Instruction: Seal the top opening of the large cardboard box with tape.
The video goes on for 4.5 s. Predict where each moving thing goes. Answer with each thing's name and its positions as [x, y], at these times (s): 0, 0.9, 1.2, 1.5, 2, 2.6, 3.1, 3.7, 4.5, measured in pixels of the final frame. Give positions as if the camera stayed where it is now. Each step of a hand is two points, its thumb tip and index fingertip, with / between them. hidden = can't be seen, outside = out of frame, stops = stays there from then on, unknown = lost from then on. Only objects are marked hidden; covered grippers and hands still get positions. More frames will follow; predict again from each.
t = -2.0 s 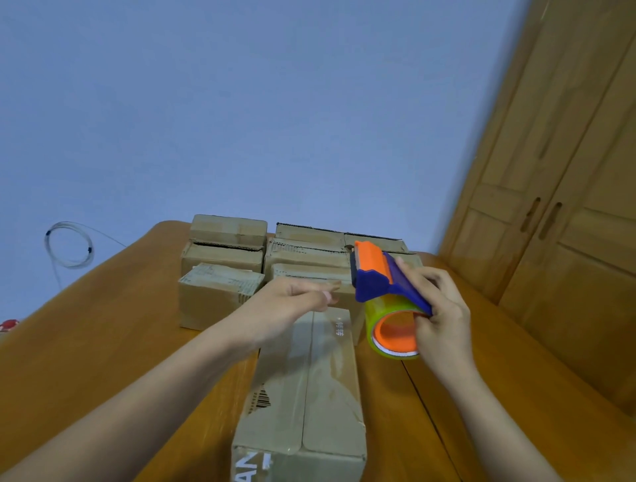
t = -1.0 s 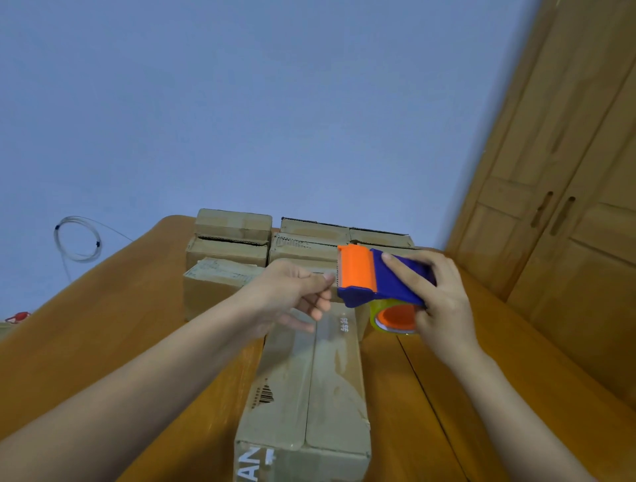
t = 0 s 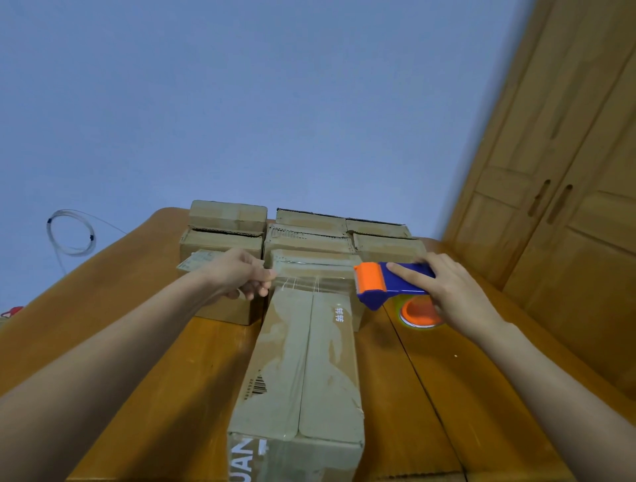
blue and orange tape dispenser with tape roll: [401, 289] [420, 294] [421, 292] [422, 294] [422, 289] [417, 294] [413, 305] [391, 334] [386, 341]
left hand: [277, 274]/[268, 288] [267, 272]/[255, 286] [264, 266]/[256, 282] [261, 270]/[254, 287] [263, 268]/[256, 285] [266, 269]/[257, 288] [263, 278]/[257, 298] [270, 288]/[267, 314] [262, 299]/[264, 320]
right hand: [415, 304]/[391, 257] [439, 298]/[413, 260] [440, 298]/[414, 257] [441, 300]/[417, 257] [450, 303]/[421, 262] [446, 313]/[416, 269] [437, 330]/[410, 280] [415, 354]/[393, 308] [400, 365]/[389, 320]

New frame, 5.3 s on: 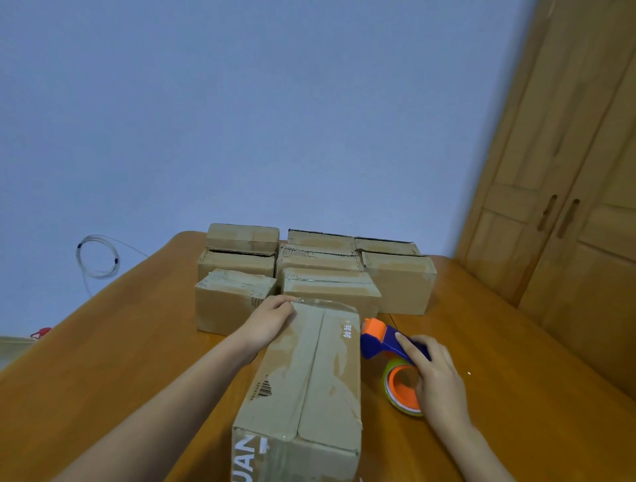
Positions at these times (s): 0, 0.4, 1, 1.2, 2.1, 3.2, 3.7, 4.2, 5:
large cardboard box with white lettering and shipping label: [303, 392] [279, 399] [229, 379] [230, 384] [221, 380] [223, 383] [230, 387] [255, 401] [249, 383]
blue and orange tape dispenser with tape roll: [397, 361] [390, 372] [351, 411] [348, 419] [347, 426] [428, 406] [424, 392] stops
left hand: [289, 301]/[305, 301] [295, 302]/[293, 291] [329, 328]/[307, 284] [341, 370]/[311, 287] [326, 355]/[310, 277] [325, 351]/[306, 278] [309, 393]/[322, 303] [306, 341]/[318, 327] [308, 337]/[315, 327]
right hand: [413, 391]/[401, 337] [405, 399]/[398, 344] [350, 473]/[351, 383] outside/[348, 389] [367, 390]/[331, 348] [435, 368]/[392, 354] [440, 392]/[429, 372] [373, 364]/[367, 337] [330, 352]/[326, 348]

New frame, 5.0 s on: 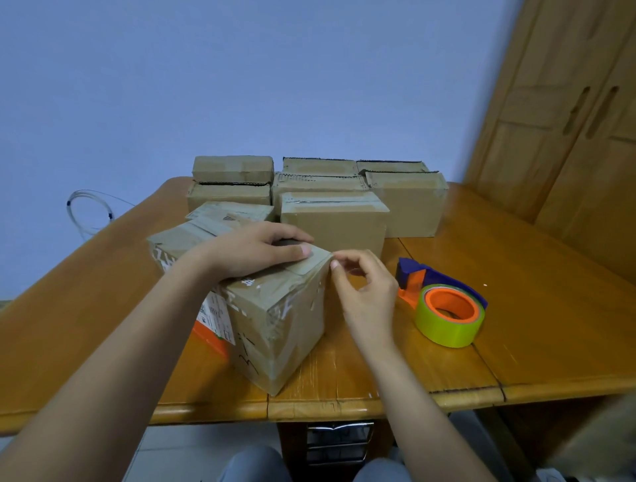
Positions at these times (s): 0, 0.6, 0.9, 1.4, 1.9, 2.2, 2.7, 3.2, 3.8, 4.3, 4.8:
right hand: [337, 263]/[332, 259] [351, 263]/[351, 260] [330, 270]/[333, 254] [339, 261]/[342, 257] [341, 257]/[343, 259] [342, 260]/[342, 261] [331, 268]/[340, 253] [339, 259]/[336, 260] [348, 275]/[348, 270] [332, 279]/[319, 273] [321, 275]/[315, 275]

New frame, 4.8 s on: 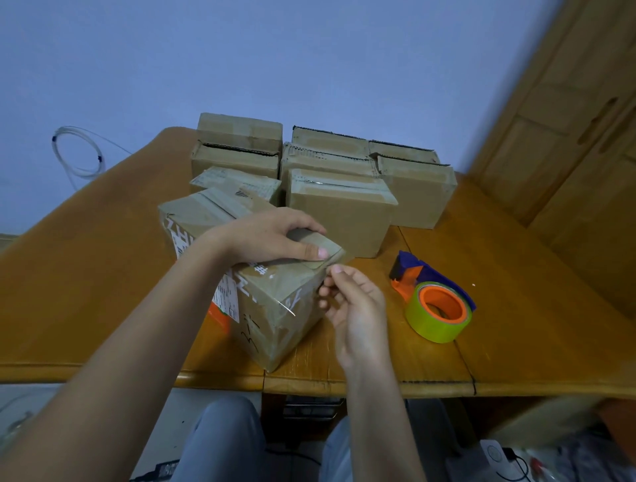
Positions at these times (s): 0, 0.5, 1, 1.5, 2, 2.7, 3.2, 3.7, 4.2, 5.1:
right hand: [329, 268]/[324, 269] [332, 273]/[337, 279] [335, 286]/[324, 270] [329, 284]/[319, 280] [319, 281]/[328, 291] [341, 282]/[346, 245] [369, 290]/[372, 243] [308, 338]/[318, 273] [355, 308]/[352, 275] [346, 267]/[343, 264]

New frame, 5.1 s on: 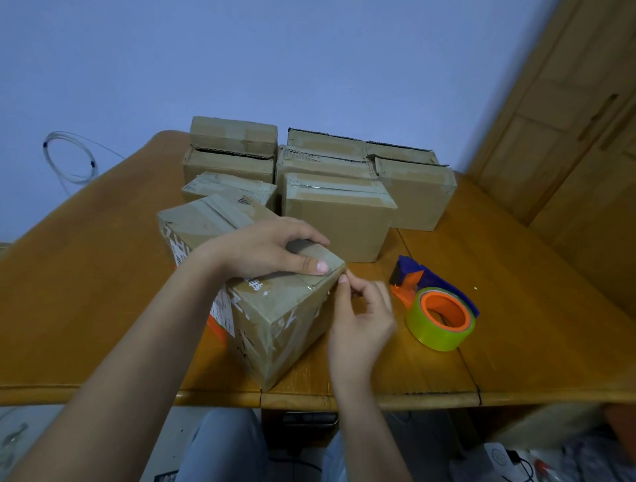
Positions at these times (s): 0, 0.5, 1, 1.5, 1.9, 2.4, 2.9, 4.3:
large cardboard box with white lettering and shipping label: [252, 285] [253, 288] [234, 289] [234, 290] [234, 290] [267, 306] [275, 313] [301, 311]
left hand: [333, 267]/[334, 244] [340, 270]/[335, 245] [338, 242]/[311, 231] [339, 247]/[310, 243] [336, 245]/[314, 239] [334, 255]/[352, 244] [309, 265]/[312, 238] [324, 263]/[344, 246]
right hand: [344, 277]/[341, 274] [334, 319]/[330, 284] [333, 330]/[329, 304] [324, 311]/[322, 318] [332, 305]/[338, 245] [378, 278]/[377, 244] [312, 300]/[302, 266] [425, 311]/[427, 283]

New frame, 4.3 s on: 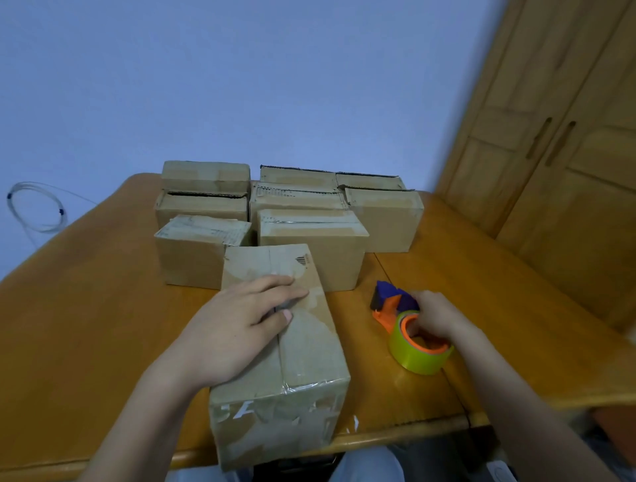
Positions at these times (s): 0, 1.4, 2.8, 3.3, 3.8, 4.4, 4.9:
large cardboard box with white lettering and shipping label: [278, 353] [274, 332] stops
blue and orange tape dispenser with tape roll: [412, 327] [376, 213] [369, 215] [416, 195] [384, 196] [340, 198] [348, 217]
left hand: [298, 302]/[317, 282] [316, 200]/[340, 226] [324, 222]/[333, 235] [267, 182]/[286, 215] [322, 160]/[330, 203] [283, 196]/[293, 202] [226, 216]/[230, 227]
right hand: [407, 333]/[406, 305] [408, 193]/[373, 161] [389, 192]/[373, 164] [454, 181]/[433, 141] [412, 176]/[402, 143] [359, 190]/[343, 149] [368, 221]/[343, 175]

